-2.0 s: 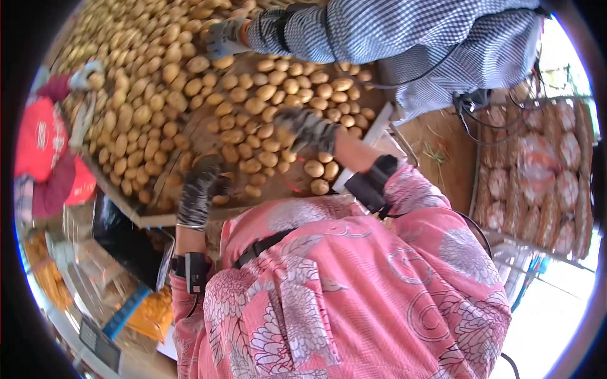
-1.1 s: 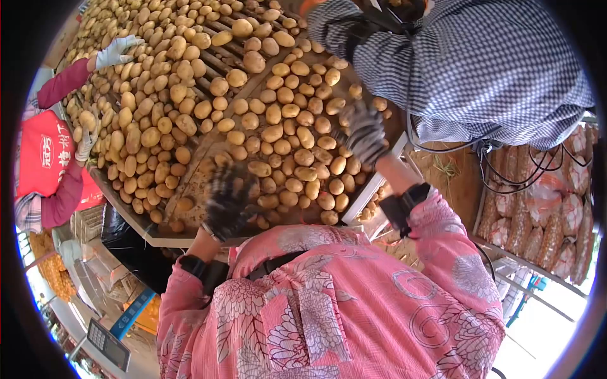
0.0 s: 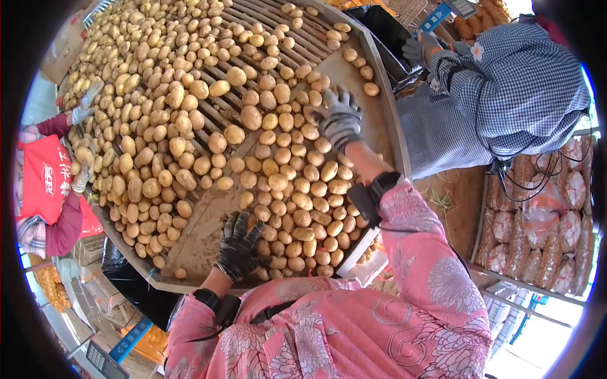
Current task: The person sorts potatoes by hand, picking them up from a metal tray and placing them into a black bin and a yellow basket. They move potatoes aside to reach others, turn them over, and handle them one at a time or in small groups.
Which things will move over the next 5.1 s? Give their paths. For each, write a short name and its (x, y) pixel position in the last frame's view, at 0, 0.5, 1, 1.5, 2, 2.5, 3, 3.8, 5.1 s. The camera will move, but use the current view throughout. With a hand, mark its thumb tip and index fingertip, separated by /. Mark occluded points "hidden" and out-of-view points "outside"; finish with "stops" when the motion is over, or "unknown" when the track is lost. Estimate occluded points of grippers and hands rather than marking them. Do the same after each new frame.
oval yellow potato: hidden hidden hidden hidden hidden (237, 251) (232, 256) (158, 294) outside
oblong yellow potato: hidden hidden hidden (320, 220) (326, 214) (324, 215) (321, 210) (286, 239) hidden
left hand: (270, 260)/(260, 222) (270, 258)/(262, 222) (270, 259)/(262, 223) (241, 274)/(227, 245) (237, 279)/(225, 253) (246, 256)/(242, 245) (218, 248)/(231, 239) (166, 300)/(156, 284) outside/(178, 378)
right hand: (311, 116)/(326, 89) (290, 157)/(292, 120) (253, 181)/(252, 147) (339, 197)/(341, 177) (324, 228)/(321, 207) (320, 219)/(320, 199) (316, 222)/(311, 205) (293, 251)/(291, 229) (211, 249)/(200, 236)

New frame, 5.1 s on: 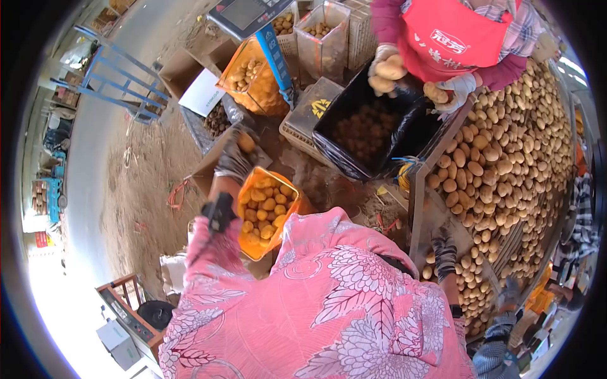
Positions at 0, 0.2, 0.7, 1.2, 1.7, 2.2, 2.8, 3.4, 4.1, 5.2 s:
long brown potato: hidden hidden hidden hidden hidden (452, 267) (454, 271) (448, 256) (455, 258) (471, 255)
left hand: (233, 123)/(246, 130) (214, 75)/(221, 80) (439, 180)/(439, 171) (426, 258)/(453, 256) (429, 273)/(450, 271) (460, 268)/(459, 265) (464, 270)/(459, 271) (459, 250)/(454, 254) (458, 263)/(458, 259) (482, 237)/(484, 254)
right hand: (435, 238)/(442, 226) (438, 245)/(447, 234) (419, 289)/(441, 285) (443, 324)/(452, 330) (440, 324)/(447, 321) (450, 320)/(454, 322) (464, 326)/(466, 328) (492, 303)/(495, 304) (482, 320)/(489, 321) (483, 277)/(483, 268)

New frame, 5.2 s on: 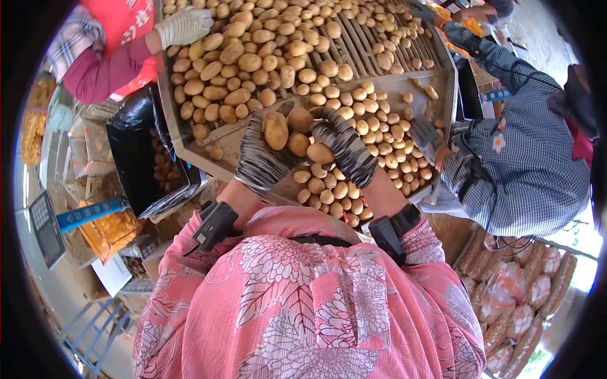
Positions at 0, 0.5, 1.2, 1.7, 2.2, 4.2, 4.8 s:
long brown potato: (275, 131) (253, 131) (247, 164) (163, 182) (133, 180) hidden hidden
round tan potato: (299, 144) (275, 152) (266, 182) (180, 180) (133, 192) hidden hidden
reddish brown potato: (301, 119) (266, 123) (291, 117) (260, 108) (294, 125) (378, 290) hidden
oval tan potato: (321, 153) (308, 152) (289, 150) (175, 163) (141, 181) hidden hidden
left hand: (256, 109)/(290, 107) (231, 121)/(261, 116) (236, 136)/(277, 133) (151, 177)/(173, 155) (124, 182)/(127, 176) (284, 175)/(304, 143) (282, 193)/(303, 149)
right hand: (315, 125)/(312, 114) (275, 168)/(268, 135) (283, 134)/(291, 100) (261, 116)/(263, 93) (297, 123)/(293, 114) (386, 291)/(384, 288) (387, 211)/(403, 212)

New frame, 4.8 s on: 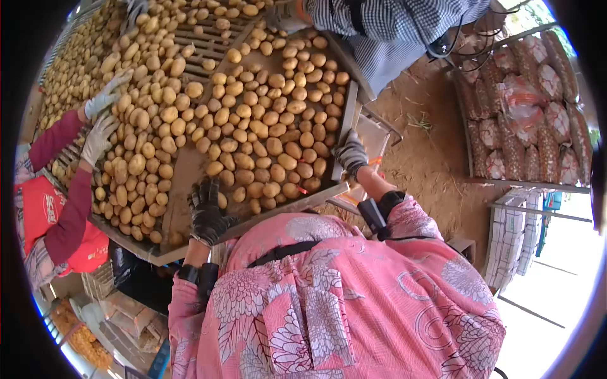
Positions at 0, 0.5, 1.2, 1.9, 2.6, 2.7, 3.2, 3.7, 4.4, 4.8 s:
metal gate bar: (346, 130) (337, 68) (346, 79) stops
left hand: (236, 221)/(214, 178) (250, 209)/(223, 167) (270, 181)/(268, 147) (277, 193)/(274, 183) (259, 167)/(255, 130) (273, 170)/(273, 134) (245, 115)/(240, 88) (258, 192)/(267, 156) (290, 140)/(300, 121) (279, 103)/(291, 89)
right hand: (332, 148)/(349, 134) (343, 98)/(344, 78) (343, 153)/(347, 140) (344, 158)/(344, 148) (315, 148)/(308, 131) (292, 125)/(287, 106) (285, 142)/(277, 124) (308, 180)/(296, 161) (329, 125)/(330, 110) (314, 142)/(311, 124)

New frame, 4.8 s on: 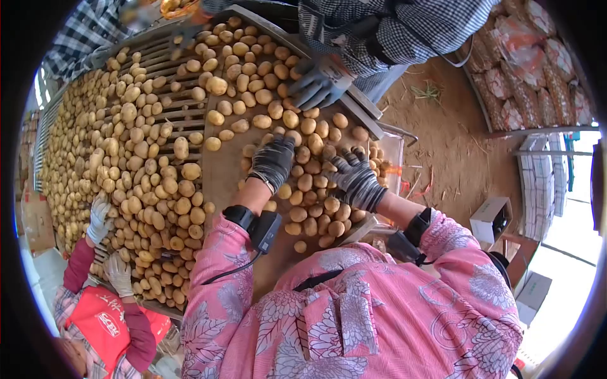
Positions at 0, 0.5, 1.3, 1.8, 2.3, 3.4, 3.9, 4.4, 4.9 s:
blemished brown potato: (282, 140) (242, 175) (247, 195) (238, 210) (247, 216) (235, 269) (226, 353) hidden hidden
small tan potato: hidden hidden (255, 156) (241, 190) (248, 194) (218, 254) (219, 347) hidden hidden
pair of brown potatoes: hidden hidden hidden hidden hidden (239, 252) (227, 342) hidden hidden
left hand: (284, 157)/(291, 137) (229, 170)/(243, 164) (242, 179)/(249, 157) (231, 197)/(241, 179) (235, 196)/(250, 186) (229, 261)/(232, 237) (220, 359)/(220, 347) (277, 276)/(270, 264) (324, 243)/(323, 228)
right hand: (334, 189)/(325, 171) (245, 119)/(239, 113) (263, 150)/(255, 132) (271, 114)/(267, 90) (287, 102)/(284, 79) (256, 242)/(241, 227) (320, 197)/(317, 190) (372, 209)/(370, 197) (376, 204)/(375, 193)

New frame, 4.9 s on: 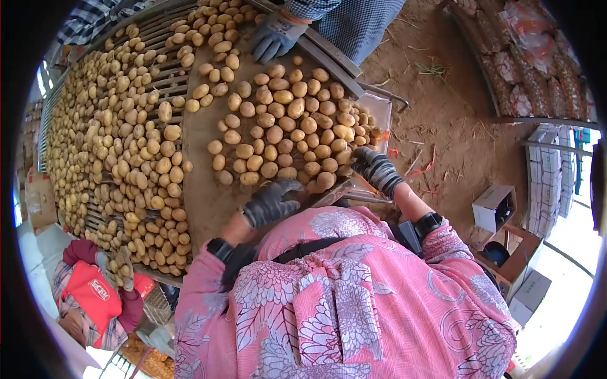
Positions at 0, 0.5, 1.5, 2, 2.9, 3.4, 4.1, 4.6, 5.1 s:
small pale potato: hidden hidden hidden (270, 96) (408, 197) hidden hidden hidden hidden
left hand: (292, 202)/(292, 187) (281, 201)/(274, 165) (271, 146)/(269, 122) (268, 101)/(264, 89) (289, 213)/(291, 177) (327, 183)/(338, 156) (286, 171)/(275, 132) (248, 131)/(230, 102) (263, 121)/(247, 91)
right hand: (353, 165)/(354, 154) (323, 167)/(310, 145) (333, 167)/(324, 146) (346, 165)/(334, 146) (408, 199)/(405, 189) (456, 270)/(453, 272) (404, 171)/(412, 157) (292, 95)/(286, 70) (283, 79)/(281, 59)

